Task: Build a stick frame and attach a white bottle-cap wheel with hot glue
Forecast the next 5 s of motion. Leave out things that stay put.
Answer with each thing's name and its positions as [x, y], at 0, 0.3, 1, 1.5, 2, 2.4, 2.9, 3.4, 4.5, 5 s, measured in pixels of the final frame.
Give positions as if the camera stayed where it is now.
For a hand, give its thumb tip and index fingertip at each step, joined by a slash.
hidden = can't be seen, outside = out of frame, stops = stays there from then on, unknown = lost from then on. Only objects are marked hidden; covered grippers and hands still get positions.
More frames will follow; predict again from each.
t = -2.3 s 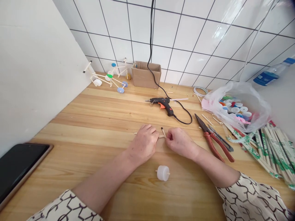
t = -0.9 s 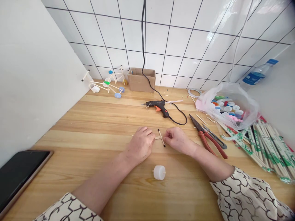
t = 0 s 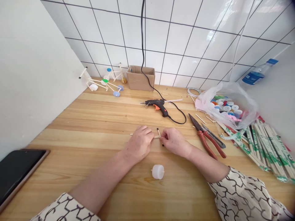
black and orange hot glue gun: [157, 104] [157, 104] [157, 104] [157, 104] [162, 94] [185, 98] [189, 112] [177, 120] [175, 126] [175, 126]
right hand: [163, 138]/[162, 142] [163, 138]/[162, 143] [165, 135]/[165, 139] [162, 109]/[165, 107] [167, 104]/[166, 101] [194, 108]/[195, 115] [189, 123]/[189, 119] [183, 126]/[179, 126] [183, 135]/[177, 132] [181, 134]/[176, 133]

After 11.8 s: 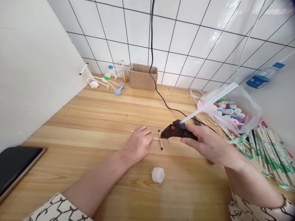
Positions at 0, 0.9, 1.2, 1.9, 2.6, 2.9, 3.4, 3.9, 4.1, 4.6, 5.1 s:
black and orange hot glue gun: [177, 130] [177, 130] [177, 130] [179, 128] [176, 105] [159, 103] [155, 105] stops
right hand: [182, 137]/[178, 135] [182, 137]/[177, 134] [183, 138]/[178, 135] [184, 136]/[181, 138] [177, 115]/[180, 112] [161, 109]/[162, 109] [162, 115]/[161, 115] [165, 141]/[161, 142] [163, 141]/[161, 141] stops

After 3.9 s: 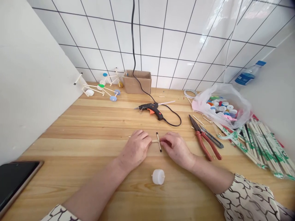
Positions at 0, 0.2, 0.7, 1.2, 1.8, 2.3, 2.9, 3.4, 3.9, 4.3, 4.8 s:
left hand: [150, 140]/[150, 146] [150, 140]/[150, 146] [150, 140]/[150, 147] [150, 140]/[151, 147] [150, 140]/[150, 147] [150, 140]/[150, 147] [149, 141]/[150, 142] [148, 139]/[149, 143] [149, 140]/[151, 144] [149, 140]/[150, 144] [145, 136]/[146, 137]

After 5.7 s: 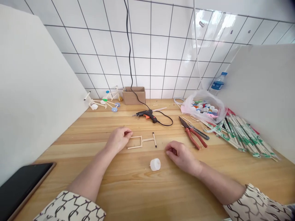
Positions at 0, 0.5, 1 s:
left hand: [132, 132]/[132, 135] [129, 127]/[126, 136] [129, 132]/[131, 132]

